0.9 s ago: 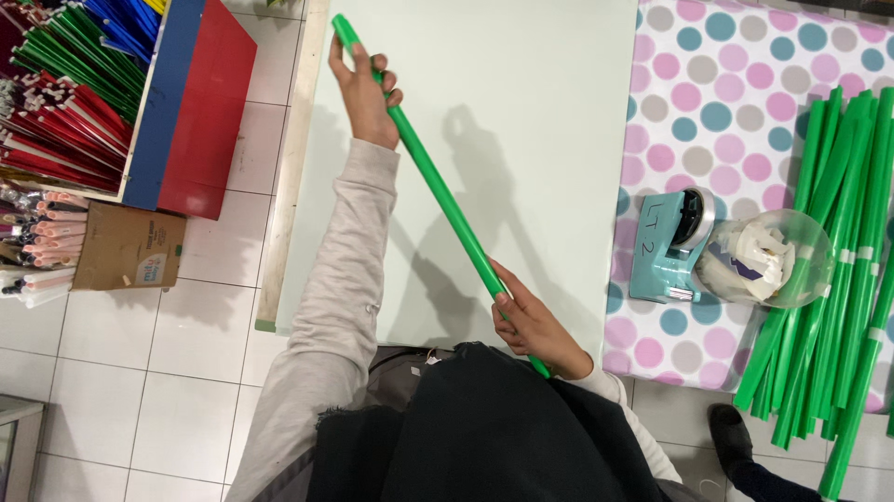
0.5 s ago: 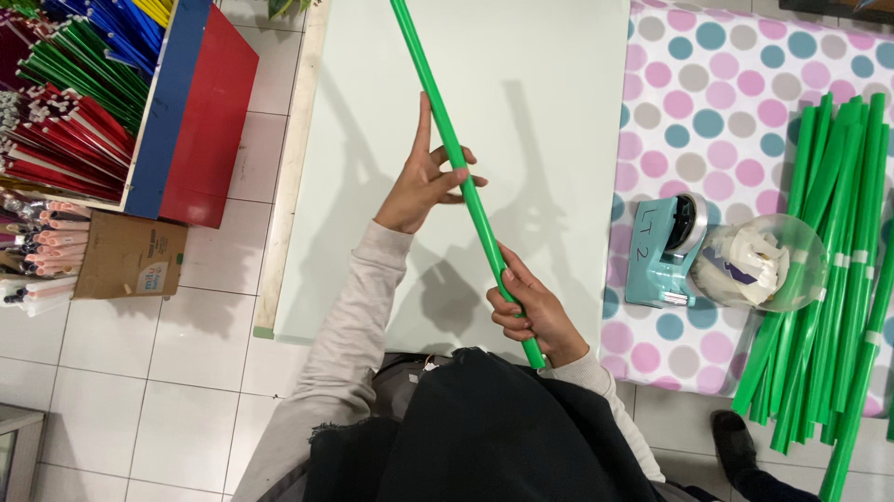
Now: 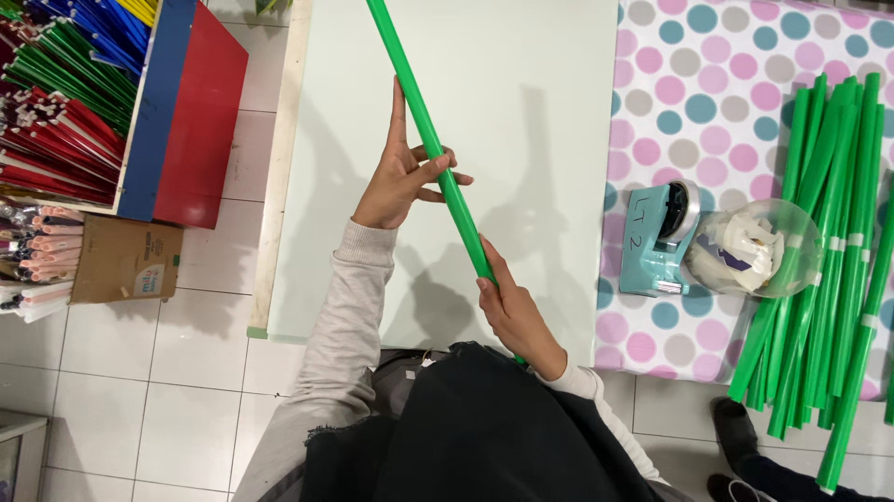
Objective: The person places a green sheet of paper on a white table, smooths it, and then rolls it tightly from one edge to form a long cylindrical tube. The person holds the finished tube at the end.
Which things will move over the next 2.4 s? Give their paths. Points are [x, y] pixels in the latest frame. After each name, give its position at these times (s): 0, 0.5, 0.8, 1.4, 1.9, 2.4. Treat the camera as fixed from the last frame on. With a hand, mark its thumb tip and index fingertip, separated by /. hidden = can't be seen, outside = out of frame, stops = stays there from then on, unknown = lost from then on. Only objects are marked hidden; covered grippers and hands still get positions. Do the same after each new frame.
rolled green paper tube: [446, 176] [423, 191] [416, 220] [435, 199] [452, 180] [419, 165]
left hand: [452, 156]/[395, 83] [370, 106]/[370, 74] [320, 79]/[323, 79] [363, 39]/[321, 5] [468, 207]/[415, 105] [438, 175]/[372, 94]
right hand: [482, 280]/[481, 238] [489, 296]/[473, 309] [486, 316]/[469, 329] [482, 303]/[473, 264] [494, 285]/[481, 248] [764, 244]/[779, 236]

